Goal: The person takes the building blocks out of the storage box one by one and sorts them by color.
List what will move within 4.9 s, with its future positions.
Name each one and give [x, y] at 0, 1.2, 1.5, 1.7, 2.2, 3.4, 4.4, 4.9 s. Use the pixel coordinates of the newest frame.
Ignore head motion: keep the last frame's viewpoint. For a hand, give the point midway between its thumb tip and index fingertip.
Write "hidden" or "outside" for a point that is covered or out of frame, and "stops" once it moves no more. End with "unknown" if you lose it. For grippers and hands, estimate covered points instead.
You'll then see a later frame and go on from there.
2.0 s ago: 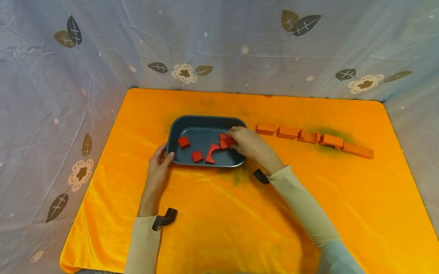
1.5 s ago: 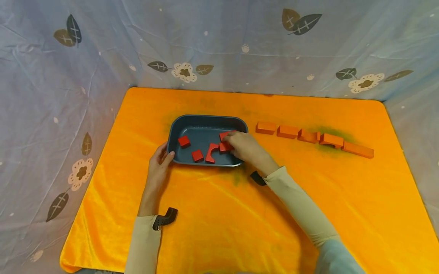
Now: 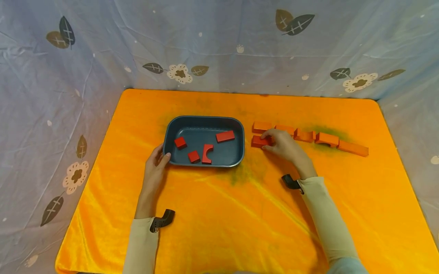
flat red rectangular block: [225, 136] [225, 136] [224, 137] [223, 137] [221, 138] [275, 133] [281, 146] [282, 147]
right hand: [263, 144] [235, 135] [223, 136] [224, 135] [223, 138] [275, 134] [284, 148] [285, 148]

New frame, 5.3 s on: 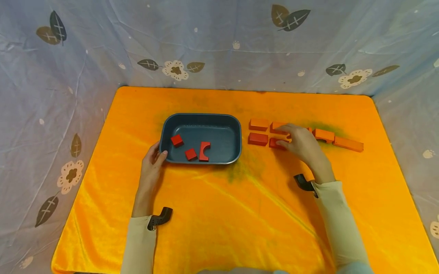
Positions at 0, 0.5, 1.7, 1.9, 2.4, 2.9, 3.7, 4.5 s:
red arch block: [204, 151] [204, 151] [203, 151] [203, 145] [238, 128] [282, 135] [303, 144] [302, 146]
right hand: [277, 137] [237, 133] [205, 145] [208, 141] [240, 128] [286, 135] [310, 145] [308, 146]

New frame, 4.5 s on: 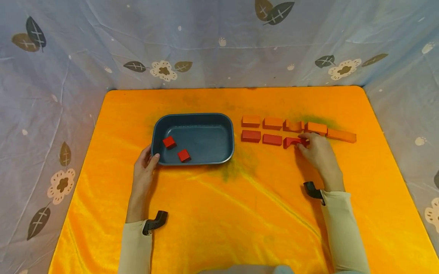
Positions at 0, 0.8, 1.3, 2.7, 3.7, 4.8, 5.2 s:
red cube block: [184, 155] [184, 155] [184, 155] [226, 129] [312, 133] [313, 143] [312, 145]
right hand: [300, 141] [227, 139] [188, 152] [228, 130] [316, 133] [318, 143] [323, 137]

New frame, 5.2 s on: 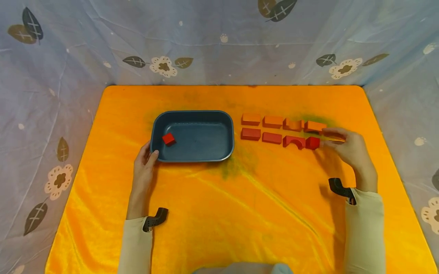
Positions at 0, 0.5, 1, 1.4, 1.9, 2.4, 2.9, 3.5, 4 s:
red cube block: [169, 139] [169, 139] [169, 139] [169, 139] [169, 139] [167, 140] [168, 142] [186, 130] [222, 121]
right hand: [323, 136] [290, 129] [241, 129] [206, 135] [174, 137] [168, 139] [168, 142] [188, 129] [223, 121]

